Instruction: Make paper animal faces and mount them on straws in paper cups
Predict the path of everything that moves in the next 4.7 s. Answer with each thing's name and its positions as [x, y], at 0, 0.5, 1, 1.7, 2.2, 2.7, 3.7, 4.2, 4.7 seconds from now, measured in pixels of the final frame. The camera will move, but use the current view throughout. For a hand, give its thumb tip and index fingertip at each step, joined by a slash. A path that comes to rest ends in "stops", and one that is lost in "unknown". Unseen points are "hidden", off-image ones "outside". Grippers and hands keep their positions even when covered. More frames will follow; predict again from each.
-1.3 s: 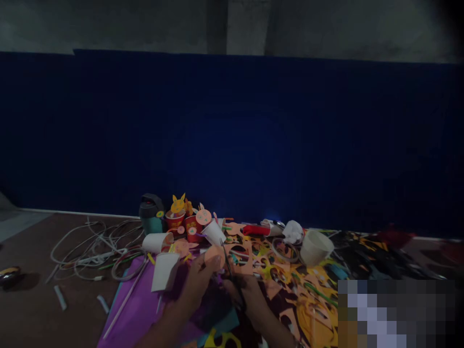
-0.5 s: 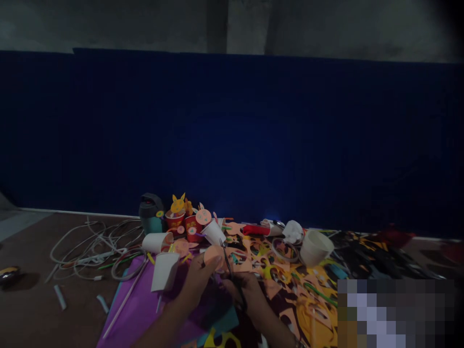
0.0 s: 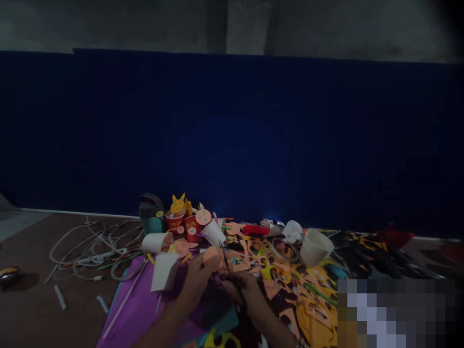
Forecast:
peach paper circle: [212, 257] [210, 256] [213, 257] [212, 258] [213, 259] [212, 259] [227, 261] [221, 258] [221, 258]
black-handled scissors: [229, 273] [230, 274] [230, 275] [230, 274] [230, 274] [229, 274] [241, 268] [235, 271] [234, 271]
left hand: [220, 256]/[221, 262] [219, 256]/[218, 262] [221, 256]/[221, 259] [220, 256]/[221, 261] [220, 257]/[221, 256] [219, 257]/[219, 255] [228, 263]/[226, 263] [222, 259]/[221, 260] [221, 259]/[221, 259]
right hand: [222, 282]/[220, 288] [221, 284]/[226, 292] [221, 283]/[225, 289] [222, 283]/[222, 288] [222, 283]/[224, 287] [221, 284]/[222, 288] [229, 274]/[231, 275] [226, 280]/[226, 280] [227, 279]/[229, 282]

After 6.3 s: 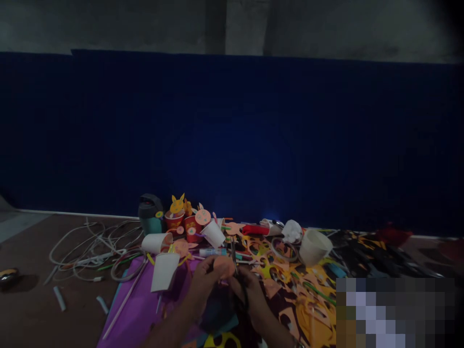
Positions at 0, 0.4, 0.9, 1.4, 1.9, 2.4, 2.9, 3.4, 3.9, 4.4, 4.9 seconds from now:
peach paper circle: [224, 267] [218, 264] [217, 265] [217, 264] [217, 261] [220, 294] [212, 310] [215, 315] [220, 313] stops
black-handled scissors: [236, 271] [231, 274] [232, 275] [232, 275] [240, 268] [266, 281] [268, 285] [259, 304] stops
white marker pen: hidden hidden hidden hidden hidden [246, 275] [246, 275] [246, 275] [241, 262] [260, 248] [258, 251]
left hand: [227, 265]/[225, 263] [224, 262]/[223, 259] [224, 263]/[224, 264] [223, 263]/[222, 265] [222, 259]/[220, 259] [222, 289]/[219, 290] [212, 304]/[215, 293] [215, 334]/[223, 332] [217, 340]/[230, 325] stops
right hand: [226, 279]/[229, 279] [227, 284]/[228, 286] [225, 285]/[227, 287] [227, 280]/[228, 287] [227, 273]/[233, 266] [261, 275]/[264, 268] [264, 284]/[267, 271] [257, 275]/[255, 277] [245, 276]/[241, 273] [259, 252]/[255, 244] [255, 256]/[253, 259]

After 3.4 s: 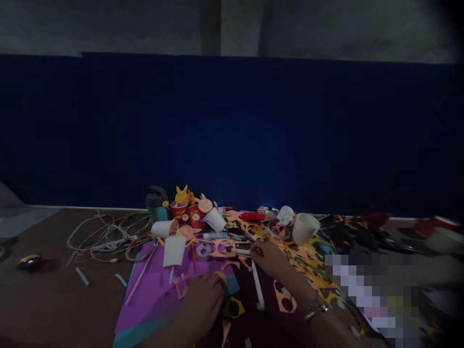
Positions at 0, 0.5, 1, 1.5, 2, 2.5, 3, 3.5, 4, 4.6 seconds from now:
white marker pen: [244, 251] [241, 242] [256, 227] [255, 230] [246, 234] [256, 242] [241, 261] [238, 264] stops
right hand: [254, 251]/[253, 253] [245, 253]/[241, 252] [256, 230]/[252, 225] [252, 233]/[251, 237] [245, 240]/[242, 235] [248, 240]/[248, 243] [229, 256]/[233, 261] [229, 264]/[232, 267] stops

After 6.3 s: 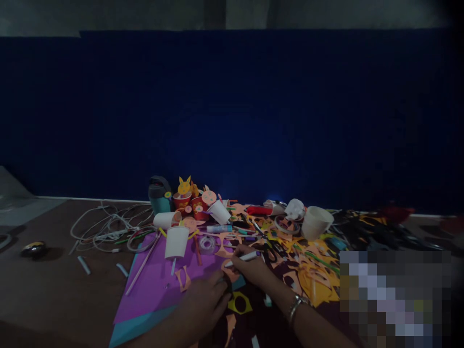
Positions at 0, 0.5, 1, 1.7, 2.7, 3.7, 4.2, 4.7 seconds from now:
right hand: [233, 258]/[235, 261] [234, 251]/[240, 255] [237, 255]/[242, 258] stops

